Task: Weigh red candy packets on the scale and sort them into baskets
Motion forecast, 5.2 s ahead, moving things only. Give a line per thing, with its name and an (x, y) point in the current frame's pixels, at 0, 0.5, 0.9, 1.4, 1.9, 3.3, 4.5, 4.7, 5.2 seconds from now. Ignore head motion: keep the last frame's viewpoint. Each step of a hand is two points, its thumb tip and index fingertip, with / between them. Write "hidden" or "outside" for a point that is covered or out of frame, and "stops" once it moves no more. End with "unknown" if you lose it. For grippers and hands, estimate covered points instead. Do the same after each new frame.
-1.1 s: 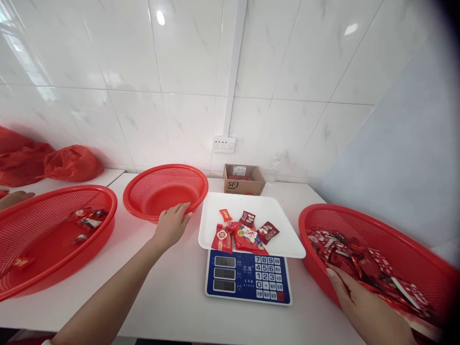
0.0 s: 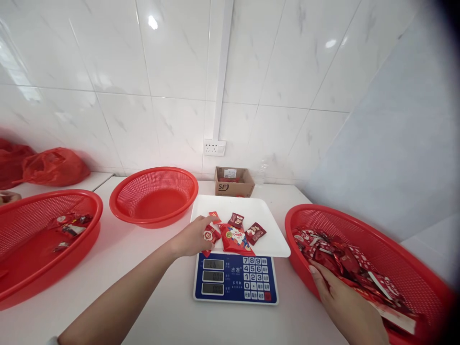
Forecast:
red packet with round logo: (209, 236) (194, 215) (157, 191) (154, 212) stops
small orange-red candy: (214, 217) (214, 217) (214, 217) (218, 219) hidden (164, 201) hidden hidden hidden
large colorful red snack packet: (234, 238) (234, 238) (234, 238) (234, 238) (234, 238) (234, 238) (238, 243) (239, 241) (227, 221)
left hand: (213, 246)/(220, 219) (192, 210)/(195, 207) (169, 193)/(169, 189) (213, 219)/(223, 217) (190, 193)/(190, 195) (234, 211)/(233, 205) (222, 240)/(247, 236) (228, 247)/(252, 237) (237, 217)/(228, 204)

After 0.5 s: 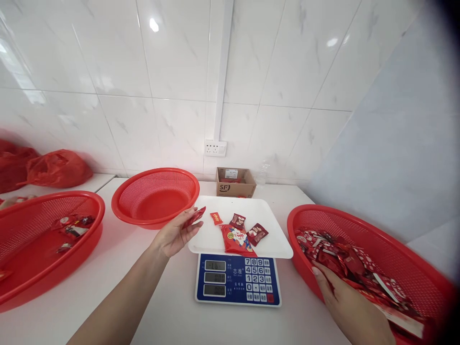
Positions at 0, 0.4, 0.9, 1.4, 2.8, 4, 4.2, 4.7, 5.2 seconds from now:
red packet with round logo: (195, 216) (158, 192) (155, 213) stops
small orange-red candy: (216, 218) (216, 218) (219, 220) hidden (165, 202) hidden hidden hidden hidden
large colorful red snack packet: (236, 239) (236, 239) (236, 239) (236, 239) (236, 239) (239, 244) (240, 242) (229, 222) (242, 247)
left hand: (193, 211)/(196, 208) (170, 194)/(170, 190) (214, 220)/(225, 218) (190, 194)/(191, 196) (235, 212)/(234, 205) (223, 241)/(248, 237) (230, 248)/(254, 238) (238, 218)/(230, 204) (243, 245)/(238, 228)
right hand: (316, 270)/(313, 264) (316, 271)/(313, 265) (317, 270)/(313, 265) (317, 271)/(313, 266) (316, 269)/(311, 265) (317, 269)/(312, 266) (316, 269)/(312, 268) (317, 270)/(312, 265) (249, 258)/(245, 247)

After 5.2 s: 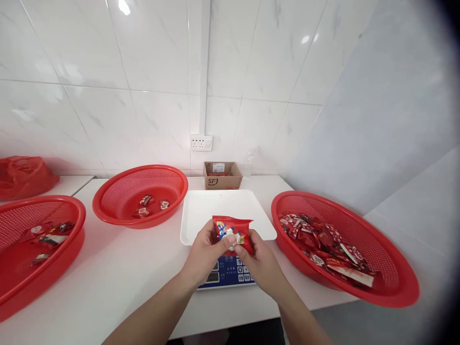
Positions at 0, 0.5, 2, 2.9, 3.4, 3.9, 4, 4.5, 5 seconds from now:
large colorful red snack packet: (232, 235) (222, 247) (144, 206) stops
red bar with white label: hidden hidden hidden hidden hidden hidden hidden (290, 202) (215, 234)
red and white KitKat packet: hidden hidden hidden hidden hidden hidden hidden (300, 193) (224, 218)
left hand: (233, 232)/(228, 217) (218, 238)/(222, 234) (170, 231)/(169, 229) stops
right hand: (239, 243)/(235, 234) (225, 246)/(220, 246) (293, 236)/(293, 227) (307, 229)/(299, 221) (285, 231)/(283, 225) (278, 228)/(278, 221) (281, 224)/(280, 219) (292, 198)/(291, 191) (233, 209)/(232, 202)

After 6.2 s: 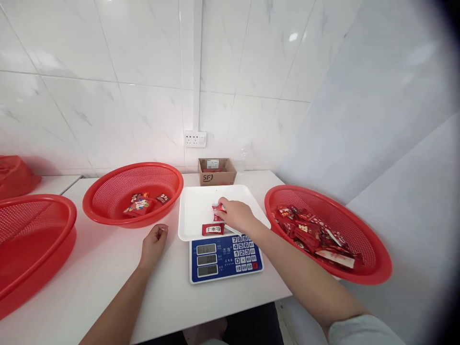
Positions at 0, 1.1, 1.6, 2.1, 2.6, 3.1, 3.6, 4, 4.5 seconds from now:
red packet with round logo: (218, 210) hidden hidden hidden hidden hidden hidden hidden (204, 220)
red and white patterned candy: hidden hidden hidden hidden hidden (218, 198) (213, 207) stops
small orange-red candy: hidden hidden hidden hidden (264, 192) (222, 215) stops
right hand: (217, 211)/(220, 207) (273, 211)/(272, 207) (277, 211)/(278, 208) unknown

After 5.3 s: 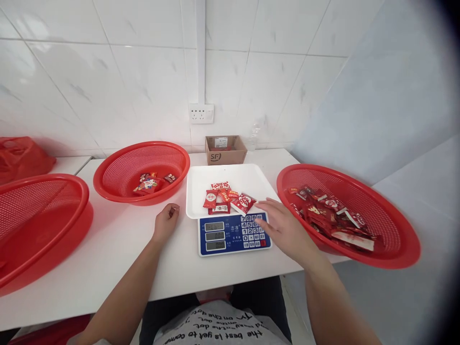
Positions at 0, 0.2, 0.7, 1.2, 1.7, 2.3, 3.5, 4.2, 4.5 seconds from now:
orange-red candy packet: hidden hidden hidden hidden hidden hidden (257, 315) (254, 315) (239, 292)
left hand: (178, 210)/(179, 210) (178, 210)/(179, 209) (172, 208)/(172, 206) (228, 208)/(228, 202) (220, 195)/(228, 191) (223, 198)/(230, 195) (226, 310)/(227, 308) (238, 314)/(241, 317) (254, 292)/(248, 300)
right hand: (259, 218)/(253, 206) (288, 212)/(285, 201) (292, 214)/(291, 207) stops

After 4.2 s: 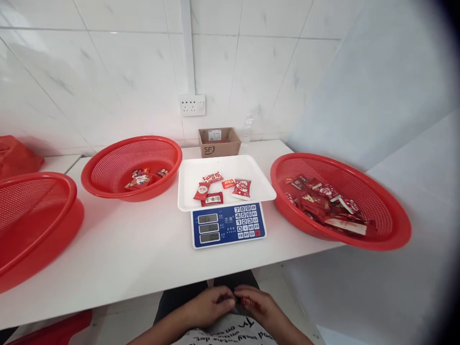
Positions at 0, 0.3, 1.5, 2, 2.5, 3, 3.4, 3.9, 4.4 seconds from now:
small orange-red candy: (229, 184) (229, 184) (226, 184) (225, 178) (224, 201) (235, 190) (226, 191) stops
orange-red candy packet: (249, 303) (230, 280) (199, 211) (199, 208) (214, 214) (212, 225) (197, 217) (203, 230) (218, 232)
left hand: (233, 302)/(237, 305) (246, 280)/(242, 288) (204, 206)/(202, 225) (206, 203)/(208, 214) (217, 200)/(219, 208) (214, 209)/(217, 212) (203, 216)/(203, 210) (213, 233)/(210, 222) (220, 227)/(215, 240)
right hand: (246, 299)/(234, 293) (234, 289)/(222, 251) (230, 180)/(224, 177) (225, 181)/(218, 176) (217, 204)/(222, 203) (227, 187)/(233, 198) (241, 183)/(239, 177) (227, 203)/(228, 209) (218, 226)/(228, 244)

